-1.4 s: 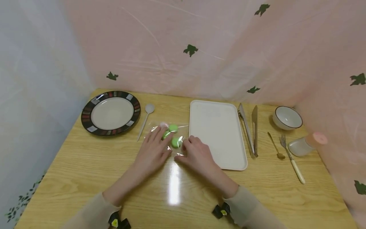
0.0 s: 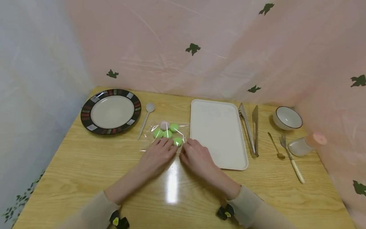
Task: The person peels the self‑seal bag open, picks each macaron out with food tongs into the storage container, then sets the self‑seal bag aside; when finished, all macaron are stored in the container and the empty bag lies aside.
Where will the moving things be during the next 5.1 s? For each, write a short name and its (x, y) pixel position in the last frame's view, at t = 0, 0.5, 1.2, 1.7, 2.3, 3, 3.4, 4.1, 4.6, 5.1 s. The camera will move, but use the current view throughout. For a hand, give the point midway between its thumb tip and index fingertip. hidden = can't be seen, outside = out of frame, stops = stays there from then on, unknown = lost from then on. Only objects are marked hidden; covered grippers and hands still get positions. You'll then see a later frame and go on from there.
left hand: (175, 150) (176, 151) (175, 150) (179, 157) (180, 151) stops
right hand: (184, 154) (183, 153) (185, 151) (185, 151) (185, 150) (183, 151) (186, 150) (191, 147) (185, 147) (190, 146)

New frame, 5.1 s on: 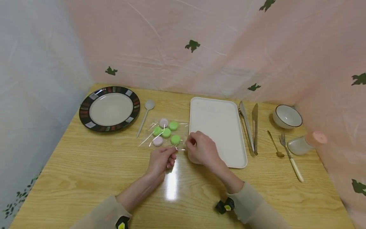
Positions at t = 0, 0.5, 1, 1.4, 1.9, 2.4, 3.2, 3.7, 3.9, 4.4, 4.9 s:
left hand: (178, 150) (178, 150) (178, 150) (177, 150) (178, 149) (177, 150) (184, 129) stops
right hand: (189, 144) (188, 139) (188, 141) (192, 140) (187, 137) (190, 137) (188, 137) (189, 137) (189, 137) (192, 137) (190, 131)

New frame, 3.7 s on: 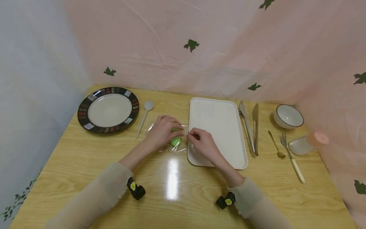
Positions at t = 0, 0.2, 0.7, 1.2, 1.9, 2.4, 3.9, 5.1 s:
right hand: (188, 137) (189, 137) (191, 138) (189, 132) (189, 134) (189, 132) (189, 131) (189, 129)

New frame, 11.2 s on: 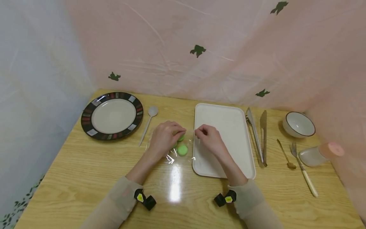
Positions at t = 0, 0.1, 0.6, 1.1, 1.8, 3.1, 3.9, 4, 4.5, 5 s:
left hand: (186, 132) (186, 132) (183, 129) (183, 129) (184, 129) (197, 141) (194, 138) (193, 137) stops
right hand: (196, 133) (197, 133) (201, 132) (203, 129) (203, 129) (204, 146) (206, 147) (206, 147) (203, 142) (206, 147)

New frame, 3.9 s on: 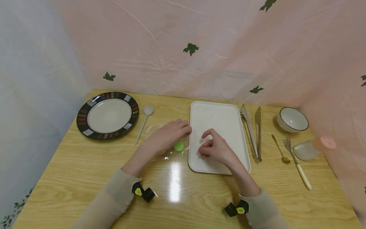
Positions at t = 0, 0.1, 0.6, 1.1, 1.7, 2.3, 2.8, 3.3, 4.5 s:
metal food tongs: (254, 133) (254, 133) (254, 133) (254, 133) (254, 133) (254, 133) (253, 133) (264, 126) (227, 138)
right hand: (201, 144) (201, 143) (198, 139) (201, 145) (212, 134) (262, 123) (255, 127) (260, 126) (226, 144)

